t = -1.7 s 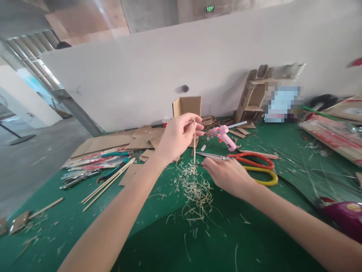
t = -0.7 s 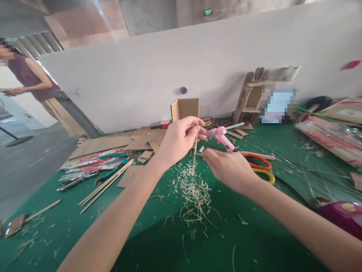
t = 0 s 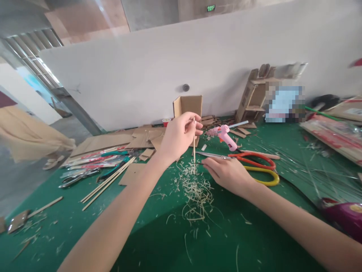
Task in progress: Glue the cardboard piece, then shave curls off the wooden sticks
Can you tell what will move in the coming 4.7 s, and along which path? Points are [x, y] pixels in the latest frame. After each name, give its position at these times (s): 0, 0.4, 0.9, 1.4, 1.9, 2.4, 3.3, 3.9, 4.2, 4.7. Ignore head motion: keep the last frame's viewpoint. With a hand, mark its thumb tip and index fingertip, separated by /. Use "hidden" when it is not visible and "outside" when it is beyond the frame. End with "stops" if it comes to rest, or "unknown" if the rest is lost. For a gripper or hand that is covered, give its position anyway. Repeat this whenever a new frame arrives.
small craft knife: [201, 163] [203, 154] [202, 156] [202, 159] [202, 162] stops
left hand: [197, 123]/[202, 123] [203, 125]/[210, 122] [203, 123]/[209, 120] [201, 123]/[207, 120] [202, 123]/[207, 122] [200, 122]/[206, 121] [197, 121]/[203, 120] [195, 122]/[200, 112] [198, 122]/[205, 118] [199, 123]/[205, 122]
right hand: [209, 166]/[206, 166] [215, 161]/[207, 158] [208, 161]/[207, 162] [210, 161]/[206, 161] [212, 165]/[208, 166] [209, 167]/[208, 169] [207, 167]/[208, 169] [207, 163]/[207, 163] [207, 163]/[206, 164] [208, 166]/[207, 166]

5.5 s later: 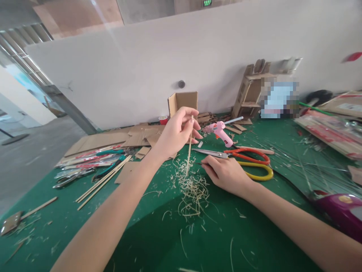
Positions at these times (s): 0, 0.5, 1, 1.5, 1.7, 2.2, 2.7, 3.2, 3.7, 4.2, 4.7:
thin wooden stick: [189, 147] [193, 142] [193, 141] [193, 141] [192, 141] [193, 141] [194, 142] [193, 141] [196, 141] [199, 139] [199, 152]
small craft knife: [201, 164] [199, 159] [197, 166] [198, 159] [197, 165] [197, 163] [199, 159] [197, 167] [211, 154] [220, 147] [219, 152]
left hand: [195, 121]/[199, 116] [195, 118]/[198, 114] [196, 119]/[199, 115] [196, 119]/[200, 115] [196, 119]/[199, 115] [197, 119]/[199, 115] [196, 120]/[198, 115] [196, 122]/[197, 122] [200, 144]/[200, 144] [201, 149]/[199, 151] [189, 152]/[189, 157]
right hand: [206, 166]/[205, 165] [206, 161]/[204, 158] [201, 164]/[207, 167] [202, 160]/[207, 163] [200, 163]/[206, 165] [201, 162]/[206, 164] [203, 160]/[207, 163] [200, 167]/[207, 170] [214, 155]/[211, 156] [219, 150]/[217, 148] [214, 153]/[212, 148]

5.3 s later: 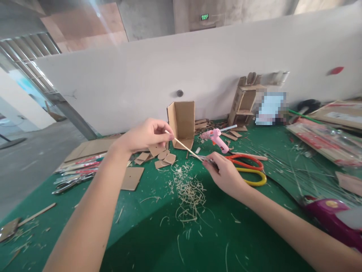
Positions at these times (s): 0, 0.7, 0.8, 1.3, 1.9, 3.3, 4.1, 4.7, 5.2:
thin wooden stick: [187, 148] [192, 154] stops
small craft knife: [208, 161] [200, 157] [199, 156] [198, 159] [200, 155] [199, 156] [198, 156] [196, 169] [196, 168]
left hand: [175, 138]/[174, 140] [190, 135]/[195, 131] [192, 135]/[197, 132] [191, 134]/[199, 131] [194, 134]/[201, 132] [193, 134]/[200, 132] [193, 135]/[199, 132] stops
right hand: [205, 164]/[206, 166] [207, 158]/[203, 157] [206, 156]/[203, 156] [207, 159]/[207, 163] [207, 155]/[210, 159] [206, 158]/[205, 159] [203, 160]/[204, 162] [202, 167]/[204, 170] [202, 166]/[203, 169]

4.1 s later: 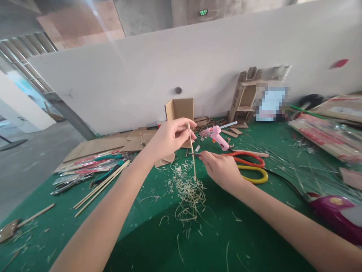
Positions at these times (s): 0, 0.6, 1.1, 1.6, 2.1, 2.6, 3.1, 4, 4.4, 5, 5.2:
small craft knife: [197, 154] [196, 168] [195, 167] [195, 165] [195, 163] [196, 161] [195, 164] [196, 166] [197, 156] stops
right hand: [203, 159]/[204, 160] [202, 166]/[203, 169] [202, 164]/[203, 168] [203, 164]/[205, 167] [203, 164]/[204, 166] [204, 163]/[206, 166] [204, 162]/[205, 165] [201, 164]/[206, 167] [202, 159]/[206, 162] [203, 157]/[206, 159] [202, 155]/[204, 156]

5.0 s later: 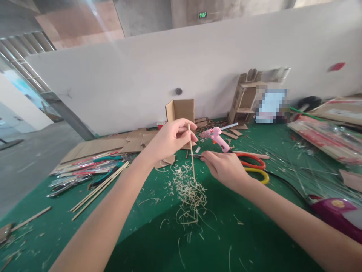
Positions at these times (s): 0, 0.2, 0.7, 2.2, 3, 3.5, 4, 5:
small craft knife: [198, 156] [198, 155] [198, 157] [195, 168] [196, 162] [195, 171] [195, 165] [198, 156]
left hand: [191, 134]/[197, 130] [192, 135]/[198, 128] [198, 134]/[202, 129] [193, 133]/[198, 128] [194, 134]/[200, 128] [191, 133]/[197, 128] [193, 132]/[195, 129] [193, 126]/[196, 129]
right hand: [204, 158]/[207, 160] [203, 156]/[205, 157] [204, 157]/[208, 161] [201, 166]/[204, 170] [200, 164]/[204, 168] [201, 171]/[205, 174] [202, 168]/[206, 171] [208, 163]/[202, 156]

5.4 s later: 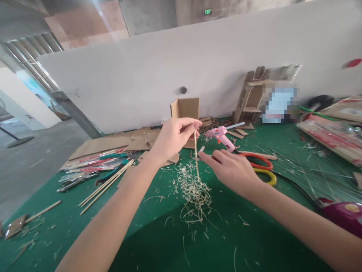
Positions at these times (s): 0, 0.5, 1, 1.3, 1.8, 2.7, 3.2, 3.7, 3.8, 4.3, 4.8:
small craft knife: [202, 159] [203, 156] [205, 173] [203, 160] [203, 155] [203, 155] [203, 154] [205, 165] [203, 155] [203, 154] [203, 158]
left hand: [199, 124]/[204, 126] [200, 125]/[202, 129] [200, 125]/[201, 131] [201, 125]/[201, 132] [201, 125]/[201, 133] [201, 125]/[199, 134] [201, 127]/[198, 136] [200, 127]/[197, 136] [200, 127]/[197, 136] [202, 124]/[193, 135] [204, 123]/[193, 136]
right hand: [219, 161]/[203, 152] [218, 162]/[205, 154] [226, 173]/[208, 166] [223, 163]/[206, 156] [224, 162]/[207, 154] [223, 162]/[206, 154] [222, 160]/[205, 151] [225, 167]/[206, 161] [223, 160]/[205, 153] [218, 155]/[203, 149] [219, 160]/[206, 155]

